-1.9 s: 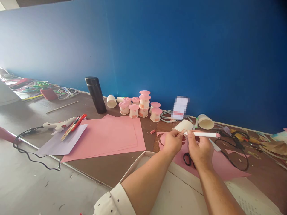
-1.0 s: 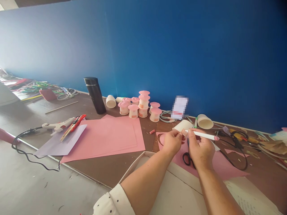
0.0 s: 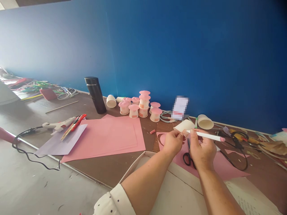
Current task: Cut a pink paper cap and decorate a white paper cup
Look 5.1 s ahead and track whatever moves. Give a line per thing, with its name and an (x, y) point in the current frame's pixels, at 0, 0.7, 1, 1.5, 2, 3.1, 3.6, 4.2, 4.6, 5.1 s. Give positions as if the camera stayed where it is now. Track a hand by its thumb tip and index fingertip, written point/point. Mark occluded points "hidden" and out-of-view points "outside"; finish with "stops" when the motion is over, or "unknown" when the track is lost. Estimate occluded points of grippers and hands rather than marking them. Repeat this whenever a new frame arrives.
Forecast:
white marker with pink end: (205, 136) (203, 135) (203, 135) (207, 136) (203, 135) (203, 135) (202, 134) (206, 136) (200, 134) (198, 134)
left hand: (184, 133)/(186, 138) (185, 131)/(186, 137) (184, 132)/(185, 137) (182, 132)/(186, 136) (183, 132)/(185, 136) (182, 131)/(182, 134) (184, 131)/(184, 135) (180, 131)/(181, 133) stops

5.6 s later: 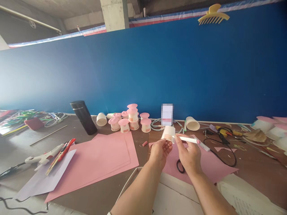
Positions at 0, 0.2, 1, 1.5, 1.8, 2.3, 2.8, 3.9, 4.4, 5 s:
left hand: (165, 139)/(167, 140) (166, 139)/(168, 140) (165, 139)/(167, 140) (166, 139)/(168, 140) (167, 139)/(169, 140) (168, 139)/(170, 140) (169, 139)/(170, 141) (171, 139)/(173, 143) (173, 139)/(175, 143) (170, 139)/(172, 142)

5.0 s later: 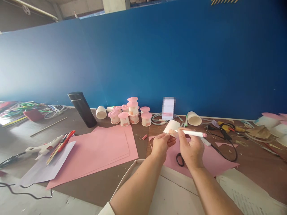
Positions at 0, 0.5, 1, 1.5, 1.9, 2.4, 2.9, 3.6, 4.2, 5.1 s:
white marker with pink end: (191, 133) (187, 133) (189, 133) (186, 131) (189, 131) (185, 131) (186, 132) (192, 131) stops

